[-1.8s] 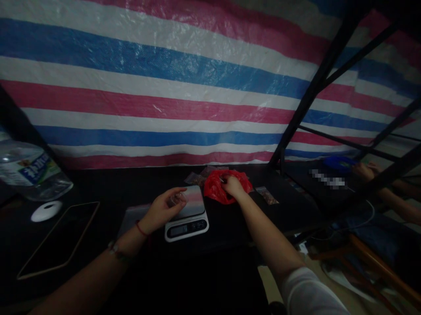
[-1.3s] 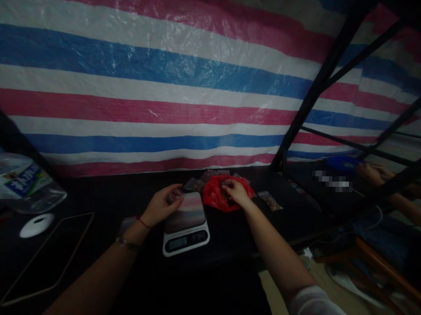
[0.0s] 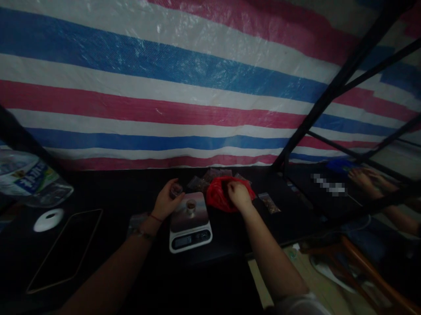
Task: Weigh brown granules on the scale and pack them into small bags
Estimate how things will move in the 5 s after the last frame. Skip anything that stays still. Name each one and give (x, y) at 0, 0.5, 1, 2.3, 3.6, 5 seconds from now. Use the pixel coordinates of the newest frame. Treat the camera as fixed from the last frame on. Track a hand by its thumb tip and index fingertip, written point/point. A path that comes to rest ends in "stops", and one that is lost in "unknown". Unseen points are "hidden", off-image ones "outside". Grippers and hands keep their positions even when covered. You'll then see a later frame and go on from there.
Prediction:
right hand: (228, 186)/(224, 186) (226, 185)/(221, 183) (228, 188)/(223, 185) (189, 206)/(182, 205) (196, 203)/(192, 203) (225, 195)/(221, 193)

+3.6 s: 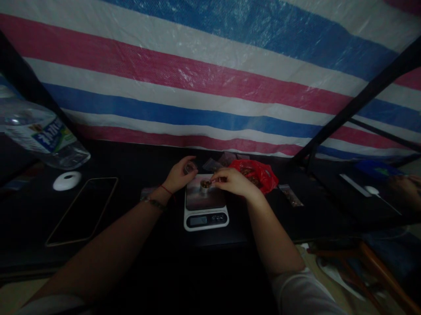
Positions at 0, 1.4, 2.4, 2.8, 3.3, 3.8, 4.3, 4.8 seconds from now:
right hand: (214, 183)/(210, 182) (243, 181)/(237, 178) (247, 177)/(241, 175) (229, 173)/(223, 172) (206, 184)/(200, 183) (203, 185)/(197, 181) (207, 189)/(200, 177) (225, 162)/(222, 164)

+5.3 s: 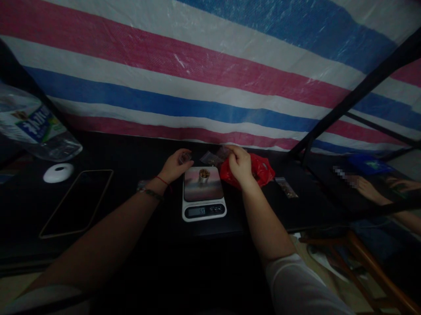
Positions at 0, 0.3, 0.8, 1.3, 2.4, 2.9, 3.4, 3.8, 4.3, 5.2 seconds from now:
left hand: (193, 162)/(192, 154) (191, 159)/(188, 152) (188, 157)/(183, 148) (187, 156)/(183, 149) (186, 155)/(182, 149) (186, 155)/(182, 149) (190, 160)/(188, 151) (194, 163)/(193, 154) stops
right hand: (232, 154)/(224, 147) (234, 154)/(225, 148) (229, 160)/(219, 159) (232, 162)/(227, 163) (246, 156)/(244, 162) (241, 171)/(236, 169) (241, 168)/(237, 168) (241, 168)/(237, 168) (245, 166)/(242, 166) (217, 163)/(212, 162)

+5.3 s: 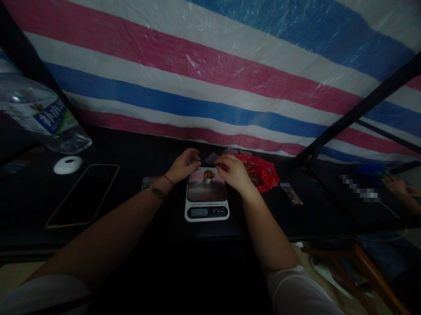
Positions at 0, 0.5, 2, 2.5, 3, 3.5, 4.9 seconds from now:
small clear measuring cup: (209, 177) (209, 177) (209, 177) (209, 177) (210, 176) (220, 161) (209, 165)
small clear zip bag: (193, 158) (192, 158) (192, 157) (192, 157) (192, 157) (189, 157) (199, 169)
left hand: (200, 163)/(199, 154) (200, 163)/(199, 153) (199, 162)/(198, 153) (200, 162)/(198, 153) (199, 161)/(198, 153) (197, 162)/(194, 148) (205, 176)/(206, 163)
right hand: (218, 166)/(214, 165) (214, 171)/(210, 171) (218, 166)/(211, 165) (217, 170)/(212, 162) (208, 181)/(206, 171) (215, 167)/(215, 153) (205, 173)/(205, 161)

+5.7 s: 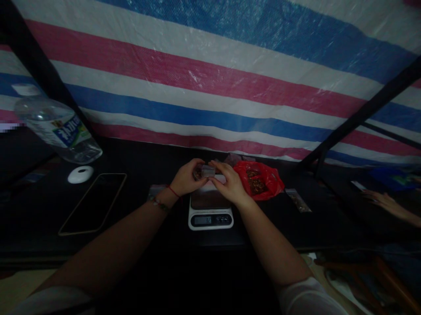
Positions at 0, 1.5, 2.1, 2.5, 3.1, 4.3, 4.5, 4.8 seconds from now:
small clear measuring cup: (209, 171) (211, 180) hidden hidden hidden hidden hidden hidden
small clear zip bag: (199, 173) (199, 180) (209, 190) (214, 188) (214, 186) (213, 183) (213, 184) (212, 187)
left hand: (208, 179)/(206, 165) (206, 184)/(206, 167) (208, 199)/(218, 180) (211, 196)/(212, 189) (207, 176)/(205, 176) (206, 174)/(204, 173) (206, 176)/(204, 174) (206, 177)/(205, 177)
right hand: (210, 178)/(209, 161) (216, 177)/(210, 167) (208, 194)/(205, 192) (220, 179)/(221, 179) (215, 174)/(215, 174) (219, 173)/(218, 174) (219, 173)/(218, 176) (219, 175)/(217, 179)

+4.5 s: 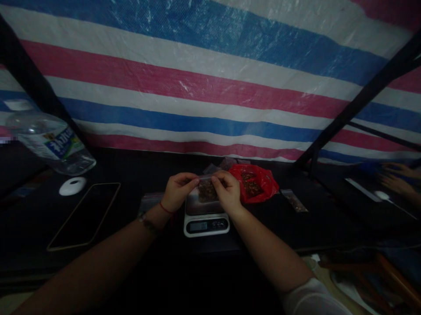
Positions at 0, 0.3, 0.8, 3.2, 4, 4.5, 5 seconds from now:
small clear zip bag: hidden hidden hidden (152, 210) (167, 188) (203, 183) (204, 181)
left hand: (199, 181)/(198, 180) (200, 182)/(199, 182) (200, 182)/(200, 182) (150, 197)/(135, 196) (162, 172)/(165, 173) (197, 176)/(202, 174) (201, 177)/(202, 172)
right hand: (212, 177)/(211, 181) (212, 179)/(210, 183) (210, 180)/(209, 183) (208, 180)/(207, 167) (216, 178)/(206, 175) (203, 185)/(202, 183) (210, 180)/(207, 181)

